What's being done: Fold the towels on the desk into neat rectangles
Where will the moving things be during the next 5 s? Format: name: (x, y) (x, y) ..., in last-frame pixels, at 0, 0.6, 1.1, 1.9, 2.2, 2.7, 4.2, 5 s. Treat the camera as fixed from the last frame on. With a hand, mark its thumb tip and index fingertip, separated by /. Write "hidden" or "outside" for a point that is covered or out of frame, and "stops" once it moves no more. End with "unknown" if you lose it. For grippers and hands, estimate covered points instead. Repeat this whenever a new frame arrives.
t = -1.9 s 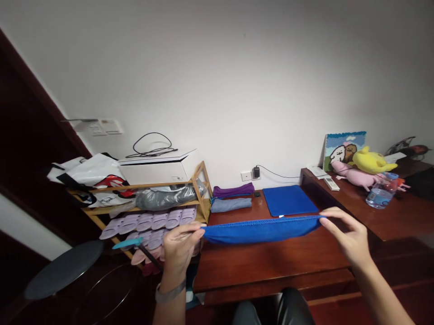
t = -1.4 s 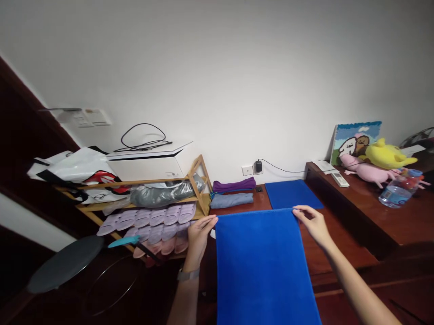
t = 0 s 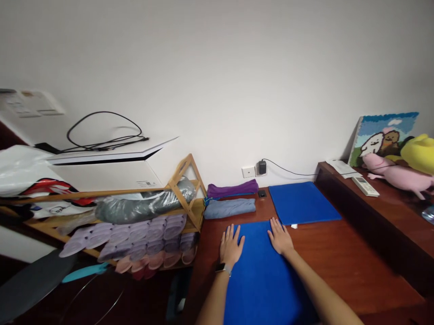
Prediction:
bright blue towel: (260, 269) (250, 278) (258, 275) (262, 283) (255, 275) stops
left hand: (244, 237)/(241, 225) (221, 251)/(215, 242) (230, 284)/(229, 267) (260, 262)/(260, 246) (279, 242)/(278, 231) (232, 244)/(228, 231) (234, 240)/(229, 229) (232, 241)/(226, 229)
right hand: (266, 231)/(268, 220) (269, 281)/(267, 261) (283, 257)/(283, 242) (277, 243)/(277, 229) (278, 242)/(276, 229) (278, 240)/(278, 228) stops

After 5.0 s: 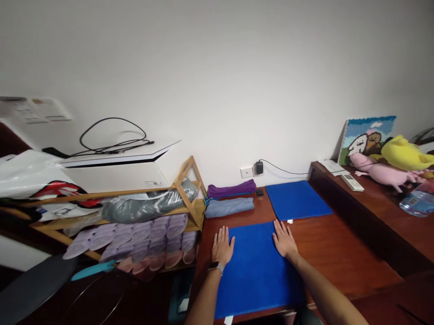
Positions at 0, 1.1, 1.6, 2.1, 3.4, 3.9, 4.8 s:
left hand: (232, 237)/(227, 227) (232, 239)/(226, 228) (231, 239)/(225, 228) (278, 256)/(274, 240) (281, 270)/(277, 251) (227, 281)/(222, 263) (229, 283)/(222, 264)
right hand: (274, 233)/(275, 221) (274, 233)/(275, 222) (278, 249)/(279, 236) (279, 251)/(278, 237) (285, 273)/(283, 255) (284, 272)/(285, 254) (279, 253)/(280, 239)

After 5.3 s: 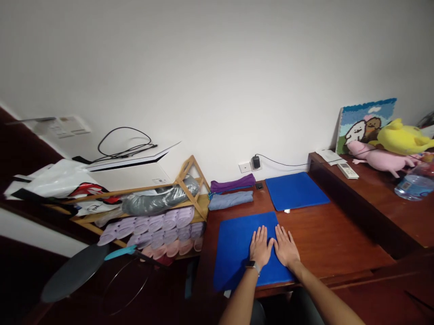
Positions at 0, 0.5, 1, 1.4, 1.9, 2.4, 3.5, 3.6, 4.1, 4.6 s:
left hand: (270, 239)/(266, 226) (233, 242)/(228, 230) (233, 242)/(228, 230) (245, 235)/(240, 222) (247, 227)/(242, 216) (229, 227)/(225, 218) (229, 251)/(224, 238) (223, 253)/(219, 239) (223, 252)/(219, 239) (281, 260)/(277, 242)
right hand: (274, 239)/(275, 227) (275, 240)/(276, 227) (269, 222)/(271, 212) (269, 222)/(270, 213) (270, 224)/(271, 214) (270, 223)/(271, 213) (274, 241)/(276, 229) unknown

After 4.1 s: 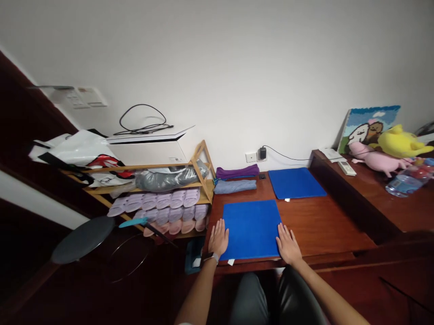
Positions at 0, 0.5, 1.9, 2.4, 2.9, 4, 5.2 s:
left hand: (227, 230)/(224, 219) (280, 239)/(277, 224) (232, 239)/(228, 225) (265, 223)/(263, 211) (234, 222)/(230, 212) (265, 209)/(262, 200) (219, 259)/(224, 249)
right hand: (277, 237)/(278, 225) (279, 239)/(277, 226) (272, 222)/(274, 213) (273, 223)/(273, 213) (273, 221)/(274, 212) (271, 209)/(271, 201) (282, 252)/(276, 244)

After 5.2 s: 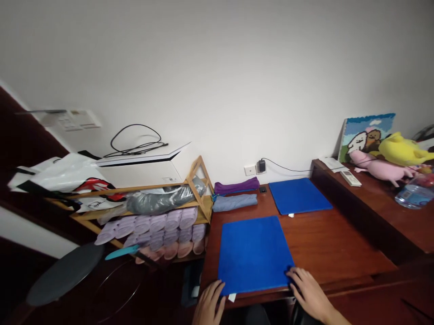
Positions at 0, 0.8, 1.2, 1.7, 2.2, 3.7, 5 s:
bright blue towel: (254, 253) (296, 307) (329, 266) (301, 175) (297, 193) (300, 196) (300, 196)
grey-blue towel: (235, 202) hidden hidden hidden hidden (245, 233) (264, 268)
left hand: (219, 296)/(225, 281) (233, 300)/(235, 290) (272, 223)/(270, 224) (276, 183)/(277, 182) (281, 212)/(285, 210) (231, 241)/(234, 239) (170, 264)/(170, 254)
right hand: (292, 283)/(284, 271) (371, 294)/(351, 279) (364, 212)/(354, 210) (333, 175)/(329, 172) (328, 207)/(324, 204) (258, 251)/(255, 242) unknown

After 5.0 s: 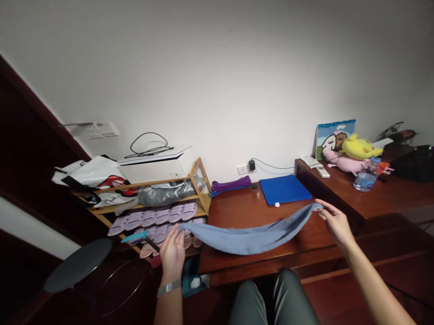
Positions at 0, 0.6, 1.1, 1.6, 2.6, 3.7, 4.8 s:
grey-blue towel: (250, 240) (257, 238) (253, 224) (253, 238) (241, 243) (239, 257) (265, 284)
left hand: (178, 231)/(178, 226) (177, 219)/(173, 222) (175, 246)/(173, 246) (221, 239)/(216, 233) (240, 259)/(242, 267) (239, 262)/(239, 256) (174, 237)/(173, 232)

